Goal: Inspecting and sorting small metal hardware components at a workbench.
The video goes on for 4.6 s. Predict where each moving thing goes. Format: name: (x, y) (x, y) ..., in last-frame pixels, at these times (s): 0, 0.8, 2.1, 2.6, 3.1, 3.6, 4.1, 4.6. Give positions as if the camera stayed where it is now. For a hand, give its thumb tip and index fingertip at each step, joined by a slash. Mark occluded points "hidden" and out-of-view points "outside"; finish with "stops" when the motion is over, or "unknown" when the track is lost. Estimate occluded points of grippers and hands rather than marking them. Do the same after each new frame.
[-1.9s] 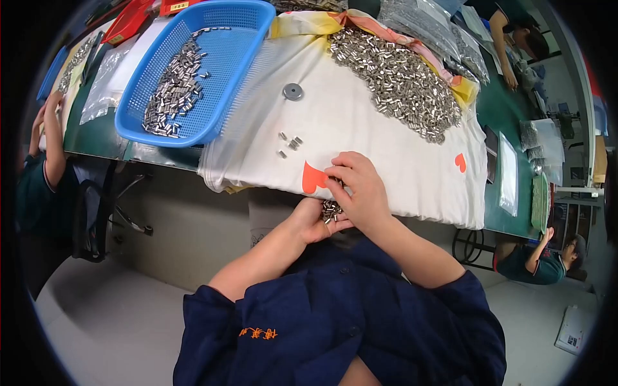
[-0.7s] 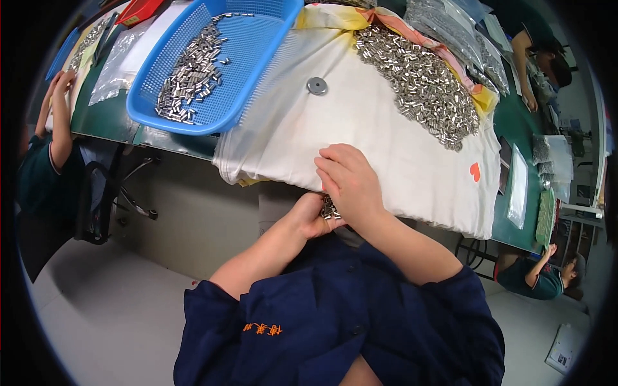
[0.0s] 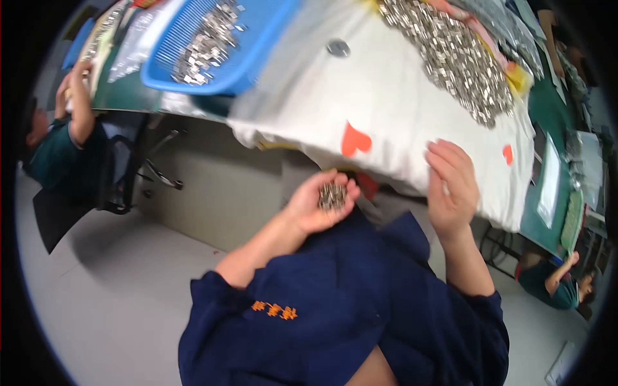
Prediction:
round metal ring gauge: (337, 47) (337, 47) (329, 45) (349, 65) (356, 63) (372, 74) (370, 67) (388, 74)
handful of small metal sleeves: (332, 196) (211, 34) hidden hidden hidden hidden hidden hidden
left hand: (329, 169)/(337, 178) (222, 35)/(214, 34) (330, 51)/(337, 44) (343, 51)/(352, 47) (344, 44)/(356, 47) (370, 77)/(376, 58) (370, 76)/(375, 55) (388, 80)/(393, 62)
right hand: (432, 165)/(428, 153) (453, 127)/(450, 115) (417, 59)/(411, 46) (401, 48)/(402, 16) (395, 72)/(393, 69) (394, 74)/(393, 69) (395, 72)/(393, 65) (410, 77)/(410, 72)

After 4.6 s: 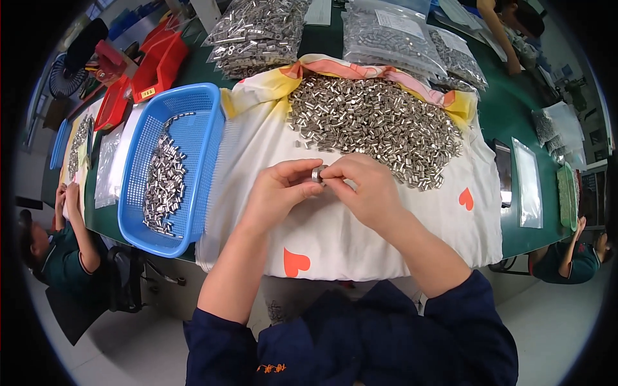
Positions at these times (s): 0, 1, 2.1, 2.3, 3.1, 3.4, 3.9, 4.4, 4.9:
round metal ring gauge: (318, 175) (316, 168) (323, 178) (325, 181) (332, 203) (336, 206) (321, 172) (321, 179) (330, 186)
left hand: (316, 186)/(318, 161) (313, 179)/(314, 154) (324, 192)/(324, 167) (326, 193)/(325, 170) (330, 215)/(334, 195) (333, 219)/(339, 197) (321, 186)/(322, 161) (323, 190)/(323, 167) (331, 200)/(332, 177)
right hand: (333, 179)/(332, 174) (339, 159)/(338, 158) (335, 183)/(335, 180) (336, 186)/(336, 182) (341, 163)/(341, 158) (306, 145)/(300, 141) (334, 174)/(328, 166) (336, 184)/(335, 178) (329, 151)/(328, 147)

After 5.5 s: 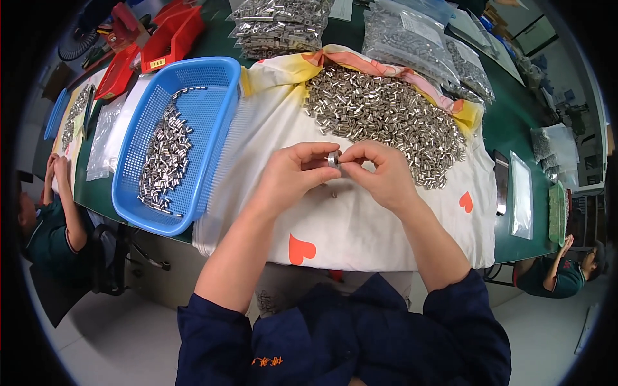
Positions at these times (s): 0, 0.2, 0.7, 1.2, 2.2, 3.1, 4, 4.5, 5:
round metal ring gauge: (333, 159) (331, 163) (337, 173) (340, 173) (338, 174) (331, 160) (342, 179) (340, 175) (329, 159)
left hand: (333, 172)/(334, 149) (333, 174)/(334, 150) (338, 186)/(339, 164) (338, 189)/(341, 166) (338, 186)/(339, 164) (333, 173)/(333, 149) (342, 193)/(344, 170) (339, 190)/(342, 167) (331, 172)/(332, 148)
right hand: (346, 166)/(345, 160) (344, 168)/(343, 164) (351, 157)/(351, 150) (339, 139)/(339, 136) (351, 161)/(350, 153) (346, 165)/(343, 158) (337, 133)/(340, 129) (332, 127)/(332, 127) (346, 163)/(343, 158)

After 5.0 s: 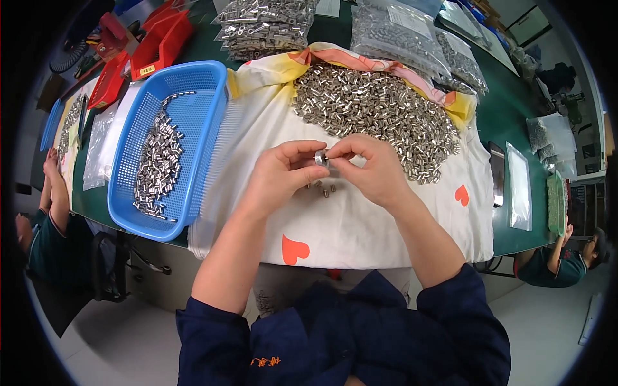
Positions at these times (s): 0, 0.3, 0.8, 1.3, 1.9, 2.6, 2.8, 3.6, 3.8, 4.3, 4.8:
round metal ring gauge: (321, 157) (324, 158) (332, 177) (320, 156) (322, 162) (323, 158) (322, 155) (325, 163) (333, 174) (317, 152) (323, 159)
left hand: (323, 170)/(323, 147) (324, 171)/(324, 148) (332, 188)/(333, 166) (323, 169)/(324, 147) (325, 173)/(325, 152) (326, 172)/(326, 150) (323, 168)/(324, 145) (328, 175)/(327, 154) (331, 187)/(331, 165) (318, 165)/(318, 142) (322, 172)/(322, 149)
right hand: (337, 160)/(334, 156) (333, 163)/(332, 156) (339, 137)/(341, 134) (338, 144)/(338, 142) (336, 169)/(336, 161) (340, 134)/(339, 133) (335, 160)/(336, 154) (339, 140)/(333, 129) (333, 133)/(331, 128) (338, 150)/(335, 143) (334, 166)/(335, 159)

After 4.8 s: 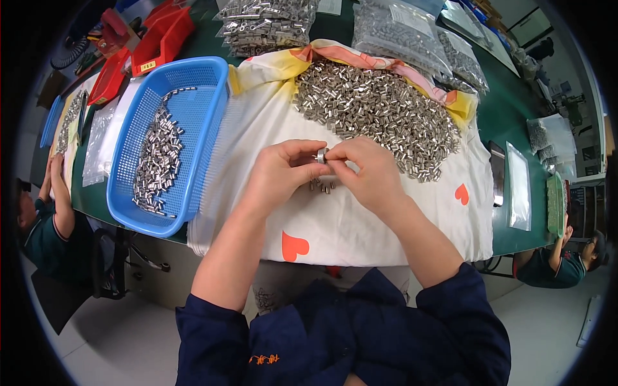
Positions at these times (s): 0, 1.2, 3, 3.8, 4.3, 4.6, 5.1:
round metal ring gauge: (322, 155) (322, 155) (321, 153) (329, 162) (324, 154) (323, 157) (330, 167)
left hand: (321, 169)/(321, 146) (325, 169)/(325, 147) (323, 165)/(324, 143) (329, 176)/(330, 154) (322, 168)/(325, 144) (323, 168)/(324, 147) (332, 181)/(333, 159)
right hand: (333, 162)/(333, 156) (343, 145)/(340, 138) (334, 160)/(335, 153) (344, 145)/(347, 144) (336, 161)/(335, 157) (334, 164)/(335, 159) (342, 136)/(342, 131)

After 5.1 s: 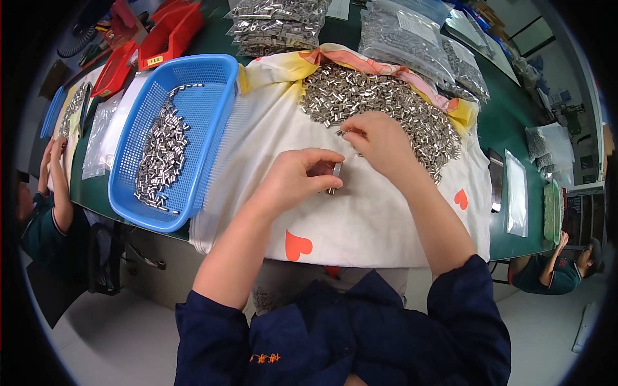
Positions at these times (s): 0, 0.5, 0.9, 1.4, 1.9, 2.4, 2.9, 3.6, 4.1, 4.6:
round metal ring gauge: (337, 169) (330, 155) (332, 158) (328, 163) (330, 177) (328, 168) (327, 158) (329, 162) (333, 163) (328, 155)
left hand: (339, 182)/(340, 161) (330, 169)/(333, 145) (330, 171)/(332, 149) (328, 176)/(331, 152) (328, 190)/(333, 168) (329, 182)/(333, 159) (327, 171)/(328, 147) (330, 174)/(331, 152) (333, 178)/(335, 157) (327, 168)/(329, 145)
right hand: (350, 138)/(350, 133) (347, 158)/(343, 153) (345, 163)/(344, 160) (339, 169)/(346, 160) (355, 146)/(356, 143) (352, 152)/(353, 149) (341, 163)/(341, 158) (345, 162)/(345, 156) (350, 147)/(351, 146) (340, 162)/(341, 158)

